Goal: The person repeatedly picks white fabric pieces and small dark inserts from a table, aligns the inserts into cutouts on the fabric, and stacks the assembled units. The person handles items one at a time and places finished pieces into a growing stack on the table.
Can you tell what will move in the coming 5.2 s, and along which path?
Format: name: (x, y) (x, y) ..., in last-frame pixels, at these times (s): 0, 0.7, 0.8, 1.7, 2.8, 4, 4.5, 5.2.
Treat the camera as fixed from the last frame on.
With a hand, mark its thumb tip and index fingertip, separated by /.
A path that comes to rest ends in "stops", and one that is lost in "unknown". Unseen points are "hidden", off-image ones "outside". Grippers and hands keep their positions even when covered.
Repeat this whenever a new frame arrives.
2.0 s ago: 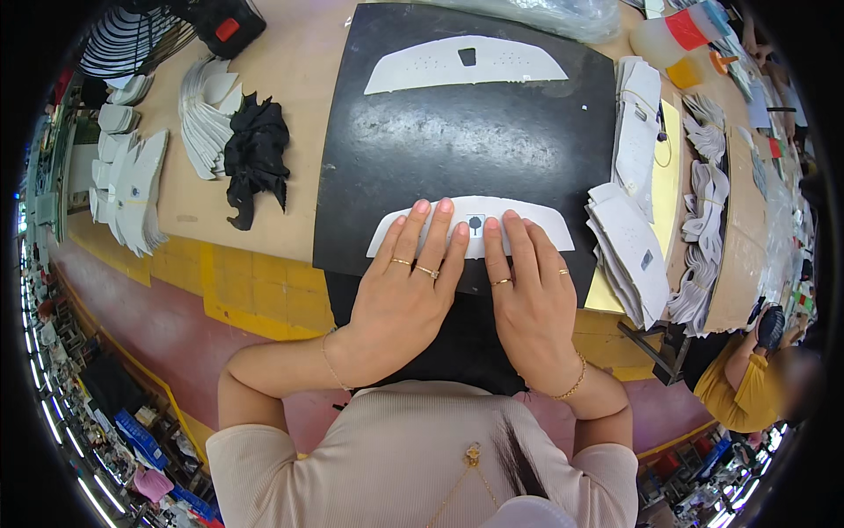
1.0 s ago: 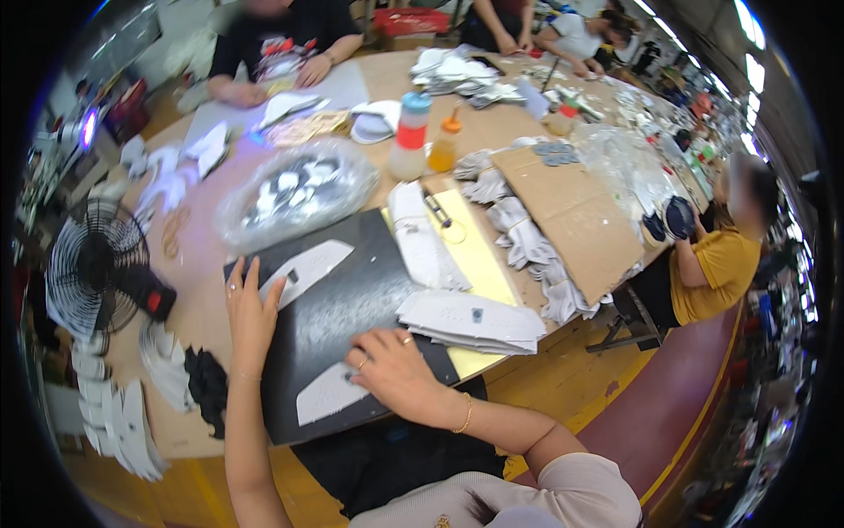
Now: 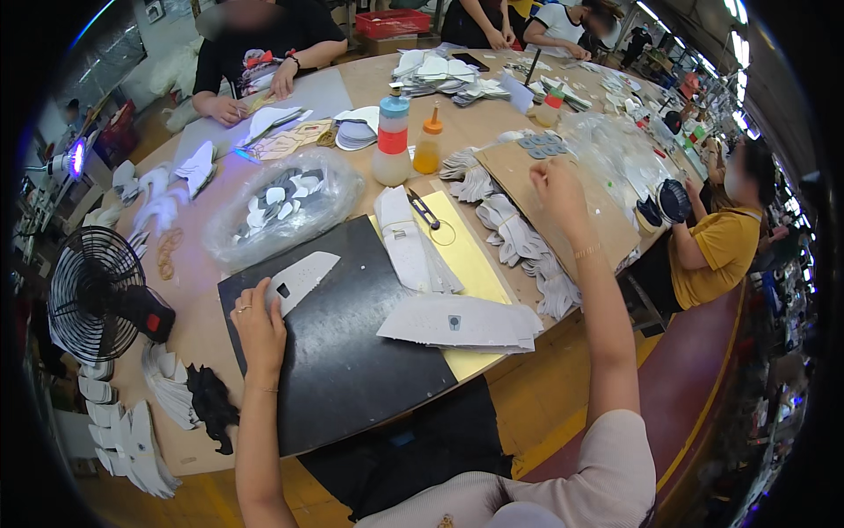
white fabric piece with cutout: (290, 286) (288, 287) (288, 287) (242, 381) (384, 433) (352, 384) stops
left hand: (274, 302)/(266, 280) (273, 303)/(266, 281) (275, 302)/(267, 280) (237, 385)/(231, 372) (366, 444)/(360, 438) (348, 400)/(334, 390) stops
right hand: (533, 175)/(535, 174) (523, 142)/(524, 144) (528, 138)/(530, 138) (373, 384)/(360, 375) (404, 420)/(401, 414) (371, 384)/(362, 370) stops

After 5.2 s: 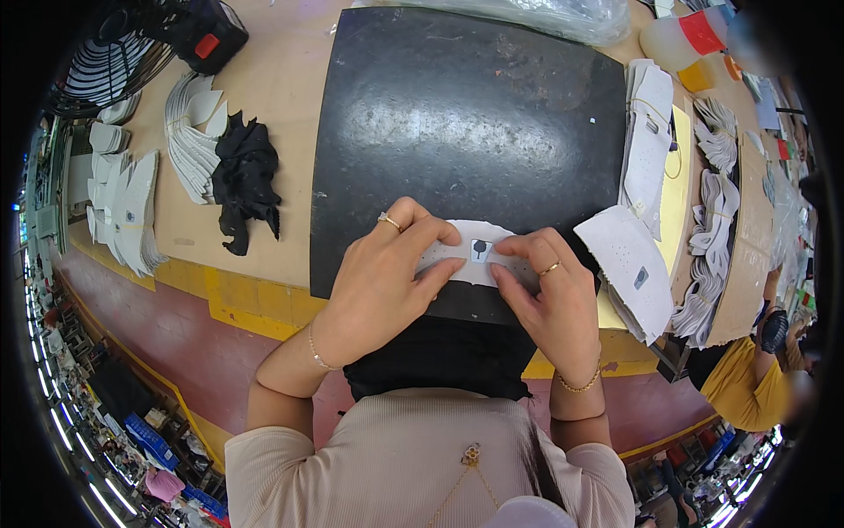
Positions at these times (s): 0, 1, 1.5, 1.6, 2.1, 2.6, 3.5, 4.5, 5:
white fabric piece with cutout: (477, 249) (476, 248) (474, 244) (476, 243) (476, 241) (472, 241) (615, 297) (588, 277) hidden
small gray insert with dark emblem: (479, 249) (479, 249) (479, 248) (479, 248) (478, 246) (475, 246) (639, 326) (596, 290) hidden
stack of white fabric pieces: (626, 275) (626, 275) (626, 275) (626, 275) (626, 275) (626, 275) (626, 275) (605, 277) (611, 294)
left hand: (454, 263)/(445, 239) (456, 259)/(454, 237) (445, 277)/(461, 239) (443, 279)/(462, 236) (449, 279)/(466, 238) (456, 290)/(477, 256) (411, 290)/(388, 238) (567, 271)/(585, 201) (531, 298)/(599, 204)
right hand: (498, 268)/(504, 249) (497, 264)/(501, 243) (513, 282)/(506, 241) (522, 287)/(504, 238) (508, 284)/(493, 236) (506, 266)/(486, 221) (637, 314)/(646, 296) (585, 299)/(615, 246) (590, 310)/(635, 272)

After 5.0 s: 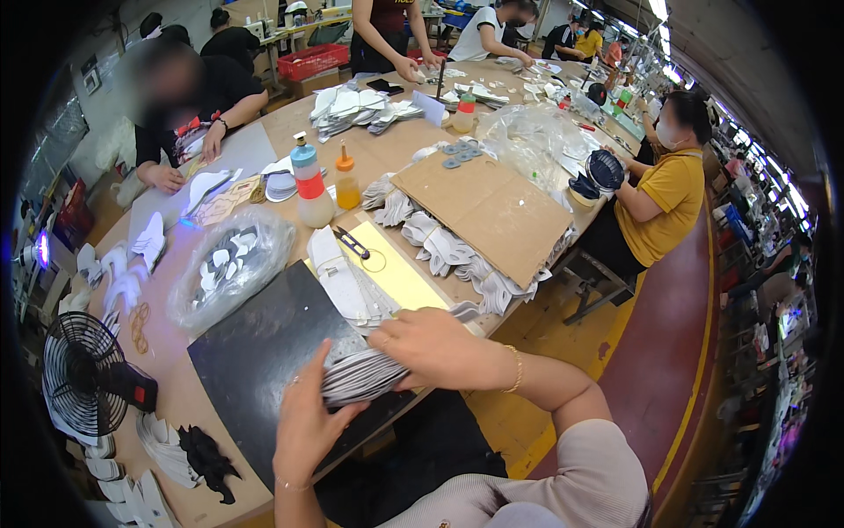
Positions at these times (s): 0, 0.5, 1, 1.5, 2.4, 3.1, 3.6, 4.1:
stack of white fabric pieces: (376, 368) (302, 433) (297, 412) (302, 425) (300, 430) (294, 433) (294, 427) (295, 422)
left hand: (363, 411)/(327, 343) (306, 467)/(266, 430) (296, 448)/(254, 409) (306, 458)/(264, 421) (308, 464)/(266, 417) (306, 455)/(267, 414) (318, 455)/(276, 415) (315, 453)/(278, 414)
right hand: (400, 383)/(380, 345) (324, 437)/(275, 411) (325, 423)/(292, 385) (331, 431)/(291, 397) (332, 438)/(286, 407) (314, 438)/(279, 408) (315, 410)/(289, 372) (387, 242)/(389, 239)

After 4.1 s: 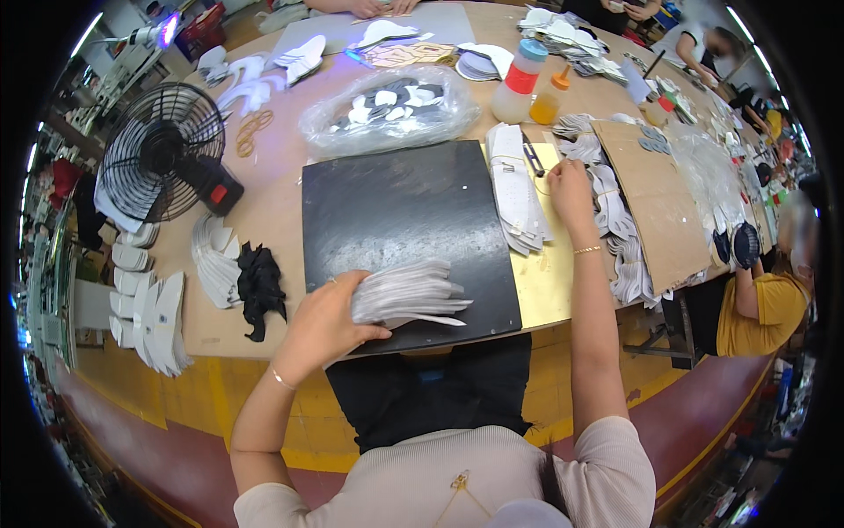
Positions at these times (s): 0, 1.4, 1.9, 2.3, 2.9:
white fabric piece with cutout: hidden (422, 365) (415, 356) (378, 306) (414, 297)
small gray insert with dark emblem: hidden (417, 363) (432, 323) (373, 308) (414, 305)
stack of white fabric pieces: (390, 294) (422, 366) (410, 360) (378, 306) (409, 294)
tan rubber band: (545, 181) (500, 357) (410, 399) (454, 289) (455, 298)
left hand: (383, 334)/(369, 277) (426, 381)/(437, 348) (430, 350)/(413, 312) (374, 326)/(387, 280) (403, 328)/(398, 262)
right hand: (551, 175)/(554, 173) (524, 335)/(495, 250) (457, 470)/(408, 425) (659, 301)/(607, 200) (526, 299)/(504, 216)

